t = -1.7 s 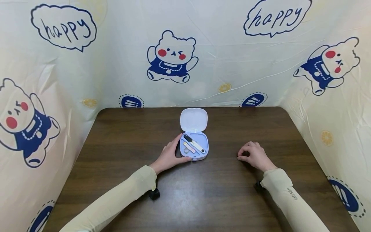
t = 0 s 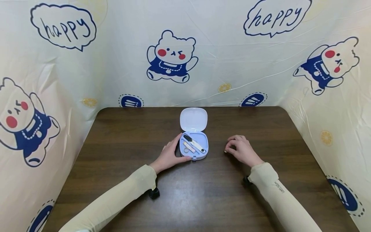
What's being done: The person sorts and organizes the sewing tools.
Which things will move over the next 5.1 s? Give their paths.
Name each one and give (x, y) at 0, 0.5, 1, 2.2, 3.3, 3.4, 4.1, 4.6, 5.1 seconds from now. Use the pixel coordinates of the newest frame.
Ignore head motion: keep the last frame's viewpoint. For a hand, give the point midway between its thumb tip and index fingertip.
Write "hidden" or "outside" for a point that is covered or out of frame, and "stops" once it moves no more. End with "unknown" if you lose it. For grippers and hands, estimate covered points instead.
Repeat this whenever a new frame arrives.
small white button: (225, 151) (218, 147) (208, 141) (200, 140) stops
right hand: (221, 151) (213, 146) (202, 141) (195, 141) (204, 137) (206, 138) (225, 147) (233, 155) (235, 156)

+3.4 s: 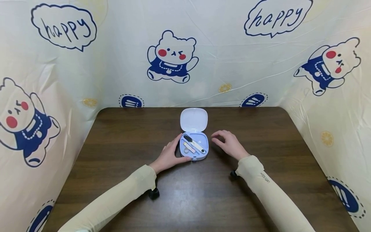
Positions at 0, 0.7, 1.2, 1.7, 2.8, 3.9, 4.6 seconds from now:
small white needle threader: hidden (243, 159) (243, 159) (243, 158) (242, 158) (229, 145) (216, 140)
right hand: (207, 138) (225, 147) (233, 155) (236, 157) (235, 155) (226, 144) (214, 141)

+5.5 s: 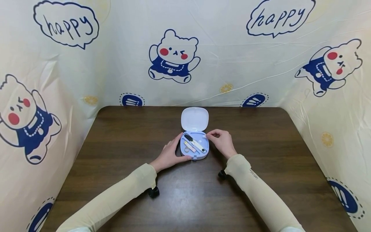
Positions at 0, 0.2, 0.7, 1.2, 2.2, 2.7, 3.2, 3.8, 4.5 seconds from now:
right hand: (202, 136) (200, 136) (198, 137) (198, 138) (206, 121) (206, 114) (203, 111) (203, 114) (203, 121)

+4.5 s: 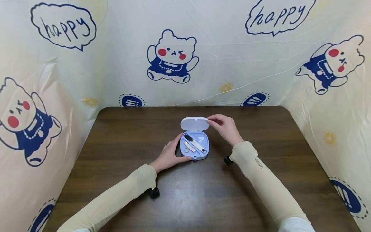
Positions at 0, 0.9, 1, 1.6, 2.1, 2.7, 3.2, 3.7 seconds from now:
right hand: (202, 121) (202, 136) (202, 138) (200, 146) (200, 148) (199, 150) (192, 147) (190, 147)

